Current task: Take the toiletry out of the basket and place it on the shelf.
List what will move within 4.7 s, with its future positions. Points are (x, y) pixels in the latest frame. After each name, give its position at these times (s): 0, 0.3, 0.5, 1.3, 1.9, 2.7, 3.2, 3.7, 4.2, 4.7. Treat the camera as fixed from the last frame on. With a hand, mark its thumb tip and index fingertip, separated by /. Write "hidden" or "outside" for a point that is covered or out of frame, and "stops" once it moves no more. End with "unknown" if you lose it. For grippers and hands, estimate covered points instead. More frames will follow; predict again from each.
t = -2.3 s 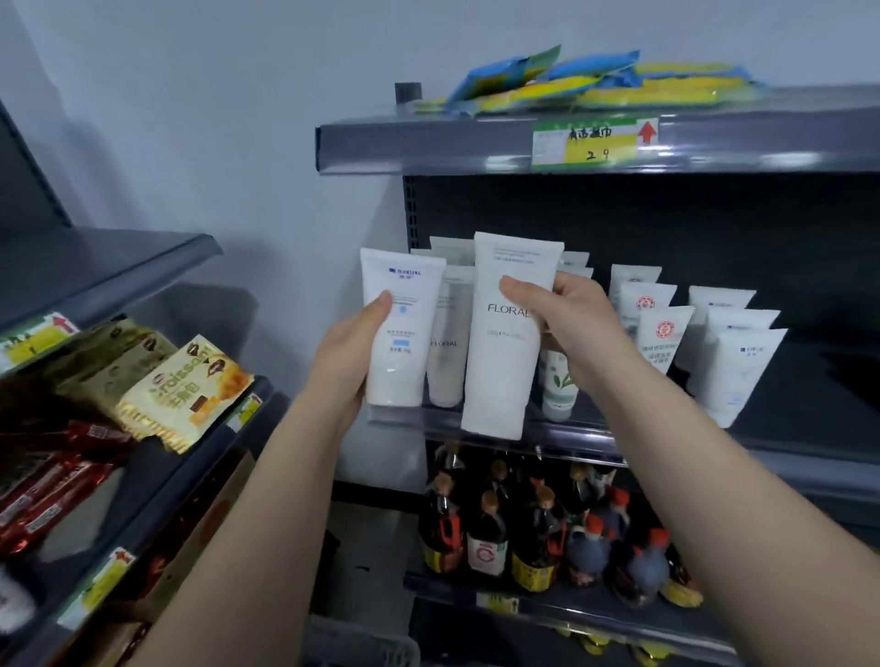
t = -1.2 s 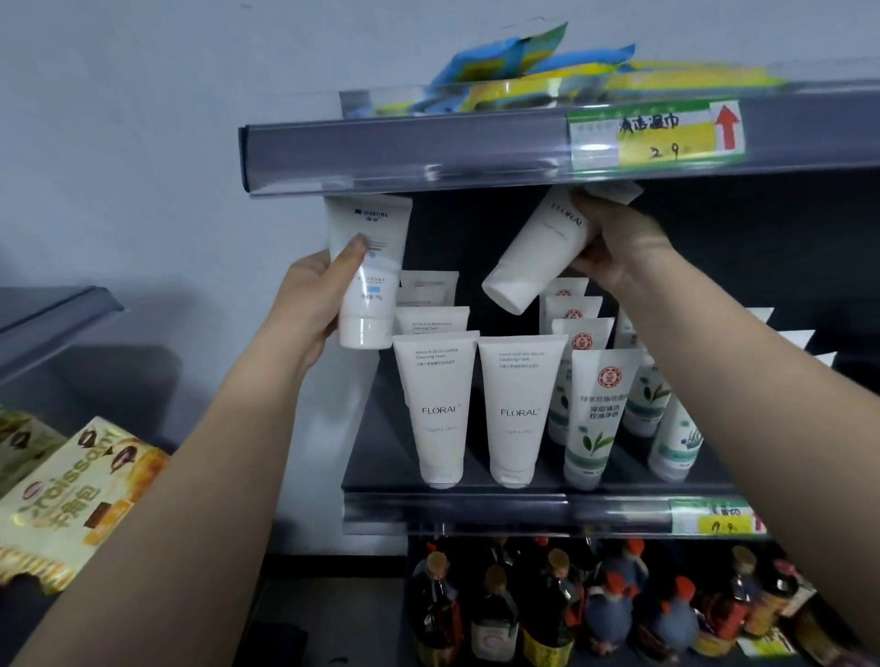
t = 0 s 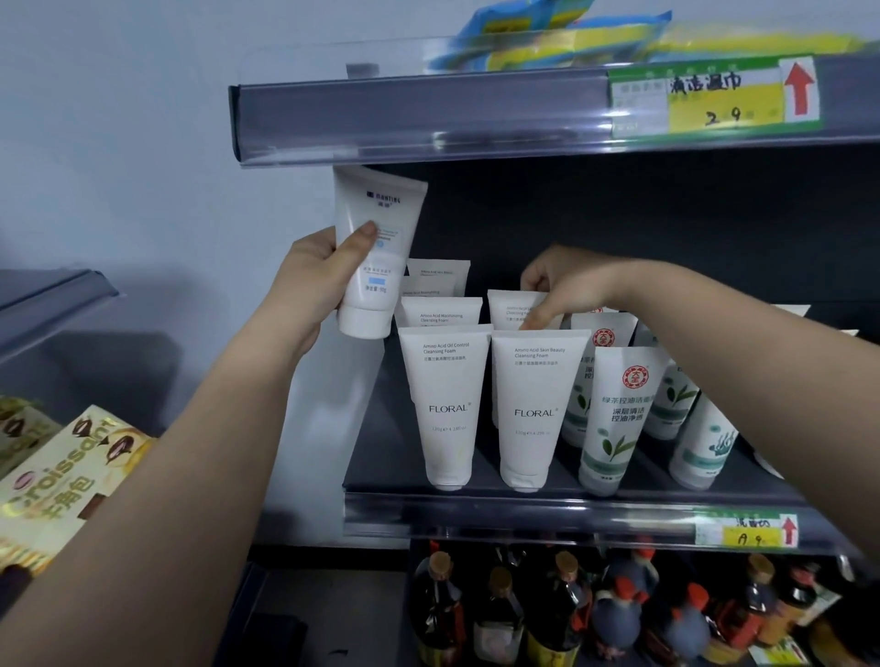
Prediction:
white FLORAL cleanser tube: (514, 316) (510, 317) (508, 316) (527, 311) (542, 307) stops
white tube with blue logo: (375, 253) (367, 258) (358, 264) (571, 386) outside outside (785, 269) (724, 299) (729, 300) (809, 288)
left hand: (370, 219)/(382, 240) (364, 230)/(377, 246) (354, 238)/(371, 254) (591, 366)/(594, 312) outside (868, 234)/(858, 229) (737, 237)/(740, 240) (691, 280)/(682, 285) (703, 288)/(687, 291) (740, 239)/(703, 223)
right hand: (519, 336)/(532, 318) (519, 338)/(529, 319) (520, 336)/(519, 320) (607, 305)/(624, 300) outside outside (808, 235)/(803, 220) (748, 298)/(741, 294) (761, 293)/(740, 285) (805, 251)/(774, 211)

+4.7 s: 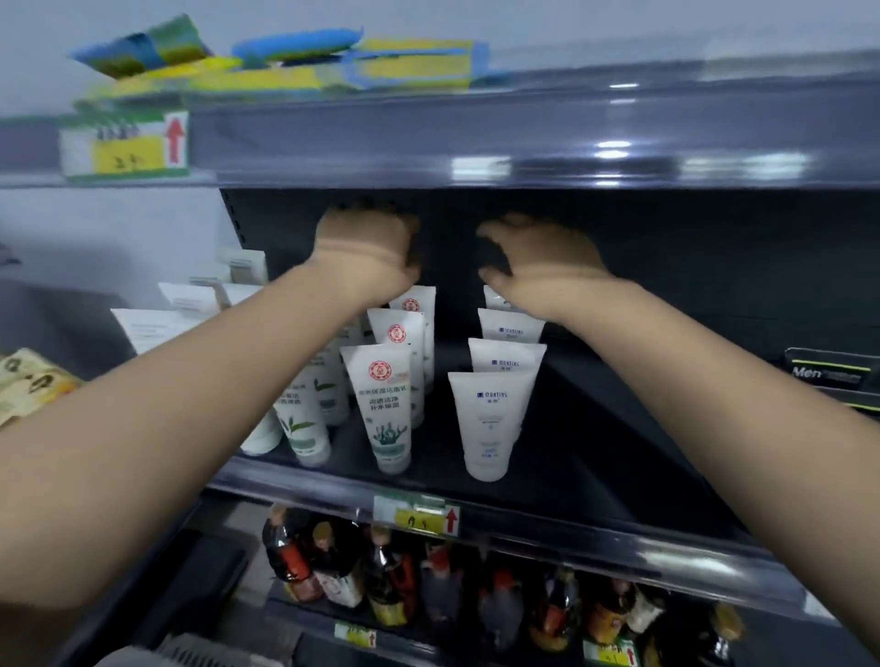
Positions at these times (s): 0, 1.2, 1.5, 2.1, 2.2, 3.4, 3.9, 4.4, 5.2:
white green-tea tube with red logo: hidden outside outside outside outside outside outside outside (244, 470)
Nivea Men tube: hidden outside outside outside outside outside outside (75, 547) (365, 456)
left hand: (417, 248)/(410, 229) outside outside outside outside outside outside outside (220, 501)/(264, 482)
right hand: (477, 263)/(473, 221) outside outside outside outside outside outside (66, 546)/(76, 517) (349, 441)/(362, 400)

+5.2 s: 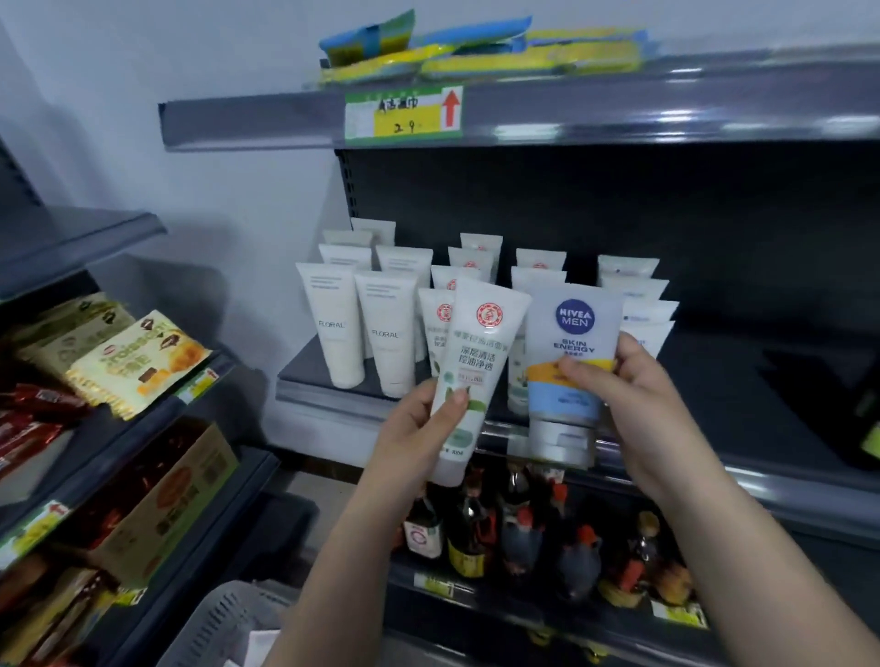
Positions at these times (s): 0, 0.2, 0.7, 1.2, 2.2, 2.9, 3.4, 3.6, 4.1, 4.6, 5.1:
white green-tea tube with red logo: (472, 378) (541, 376) (638, 262) (600, 214) (570, 186) (558, 236) (554, 248) (546, 245) (544, 251) stops
Nivea Men tube: (569, 371) (650, 368) (763, 325) (701, 280) (662, 234) (657, 229) (652, 227) (665, 220) (850, 246) outside outside
left hand: (466, 397)/(482, 391) (557, 376)/(555, 392) (652, 262)/(662, 274) (622, 211)/(616, 213) (575, 196)/(573, 162) (555, 236)/(555, 228) (545, 255)/(542, 253) (540, 253)/(531, 253) (781, 174)/(776, 201) outside outside
right hand: (555, 360)/(562, 328) (632, 356)/(633, 323) (743, 298)/(730, 280) (689, 249)/(685, 256) (654, 210)/(671, 200) (645, 213)/(660, 203) (640, 219)/(653, 201) (655, 215)/(668, 194) (828, 237)/(830, 217) outside outside

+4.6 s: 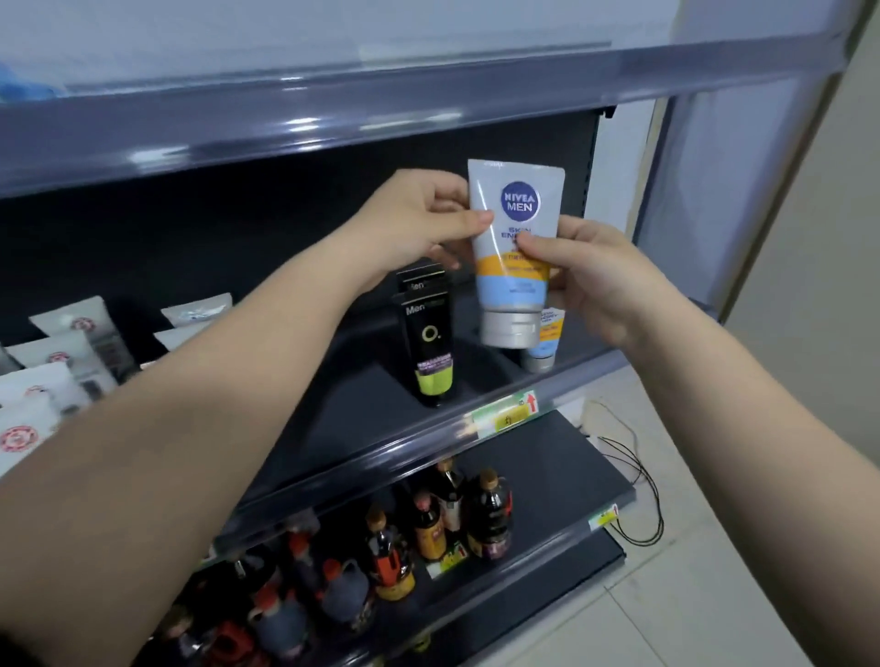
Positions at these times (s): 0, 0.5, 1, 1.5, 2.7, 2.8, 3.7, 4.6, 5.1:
Nivea Men tube: (514, 253) (526, 203) (519, 240) (523, 271) (542, 263) (542, 263) hidden hidden hidden
left hand: (489, 221)/(495, 216) (505, 184)/(503, 180) (500, 242)/(497, 233) (499, 279)/(493, 284) (349, 353)/(304, 325) (274, 421)/(209, 398) unknown
right hand: (510, 241)/(497, 233) (522, 192)/(515, 184) (516, 240)/(507, 227) (521, 286)/(524, 281) (405, 301)/(365, 286) (345, 343)/(299, 323) unknown

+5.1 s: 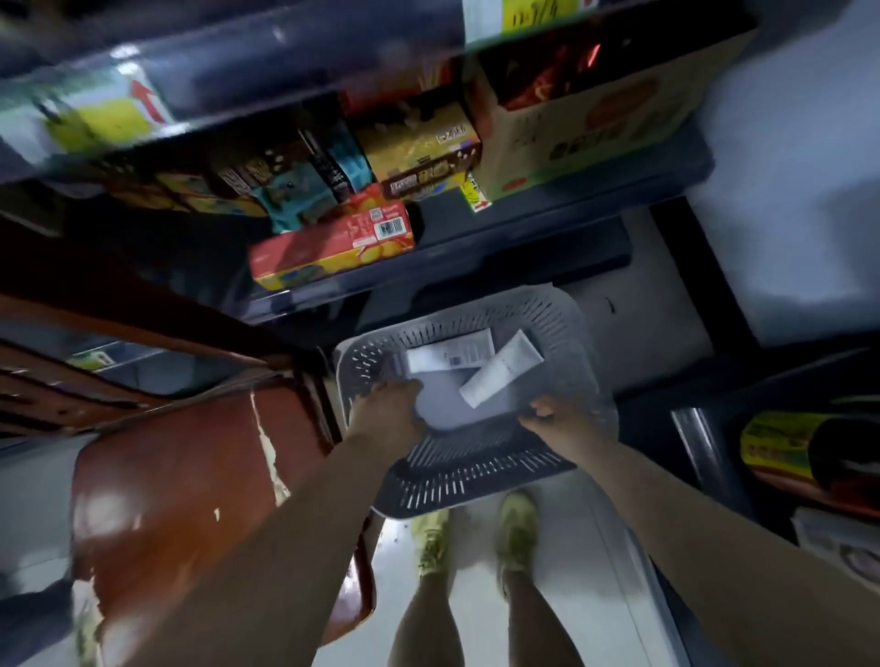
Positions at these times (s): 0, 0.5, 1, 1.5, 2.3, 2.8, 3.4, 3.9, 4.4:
white FLORAL cleanser tube: (502, 369) (500, 368) (504, 370) (521, 405) hidden hidden hidden hidden hidden
white FLORAL cleanser tube: (450, 353) (454, 352) (460, 369) (430, 397) hidden hidden hidden hidden hidden
left hand: (417, 415)/(419, 378) (437, 377)/(447, 351) (457, 388)/(450, 352) (439, 396)/(441, 398) unknown
right hand: (521, 415)/(532, 410) (486, 387)/(493, 392) (482, 369)/(492, 366) (496, 403)/(507, 389) unknown

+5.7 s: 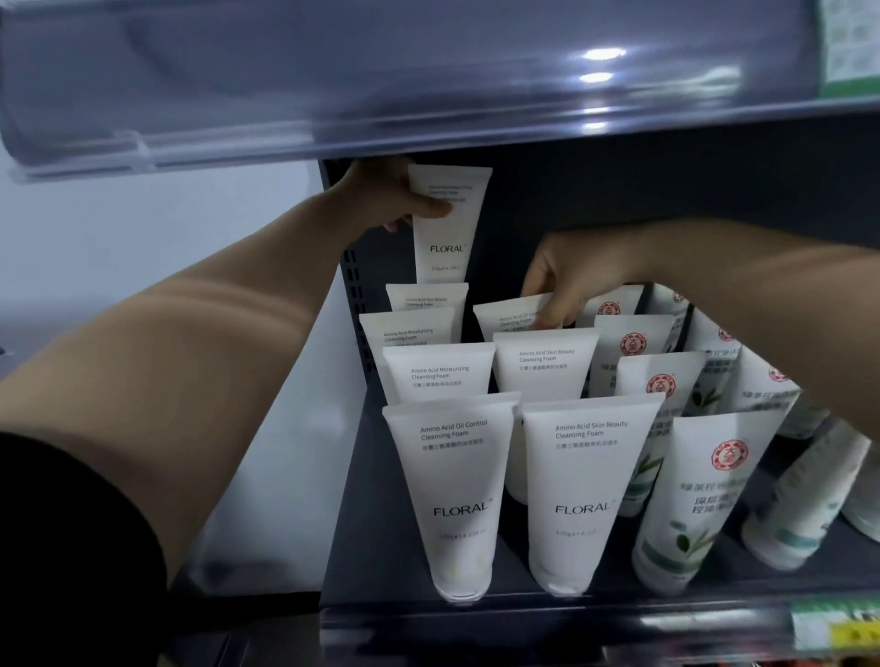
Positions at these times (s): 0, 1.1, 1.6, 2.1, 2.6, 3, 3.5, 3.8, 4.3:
white FLORAL cleanser tube: (512, 316) (555, 311) (555, 311) (555, 311) (555, 311) (555, 311) (555, 311) hidden hidden
white FLORAL cleanser tube: (445, 231) (505, 286) stops
white FLORAL cleanser tube: (457, 502) (457, 502) (457, 502) (457, 502) (462, 502) (427, 508) stops
white FLORAL cleanser tube: (579, 498) (579, 498) (579, 498) (579, 498) (576, 495) (560, 497) stops
left hand: (447, 209)/(435, 184) (503, 283)/(493, 279) (497, 272)/(487, 263) (478, 304)/(475, 267) (462, 473)/(446, 434) (422, 475)/(420, 440) (423, 472)/(410, 439) (446, 343)/(443, 316) (432, 378)/(439, 371)
right hand: (532, 335)/(515, 330) (524, 279)/(528, 274) (530, 283)/(518, 258) (567, 294)/(540, 265) (562, 484)/(534, 404) (545, 482)/(565, 442) (545, 491)/(548, 445) (526, 355)/(517, 330) (525, 366)/(523, 357)

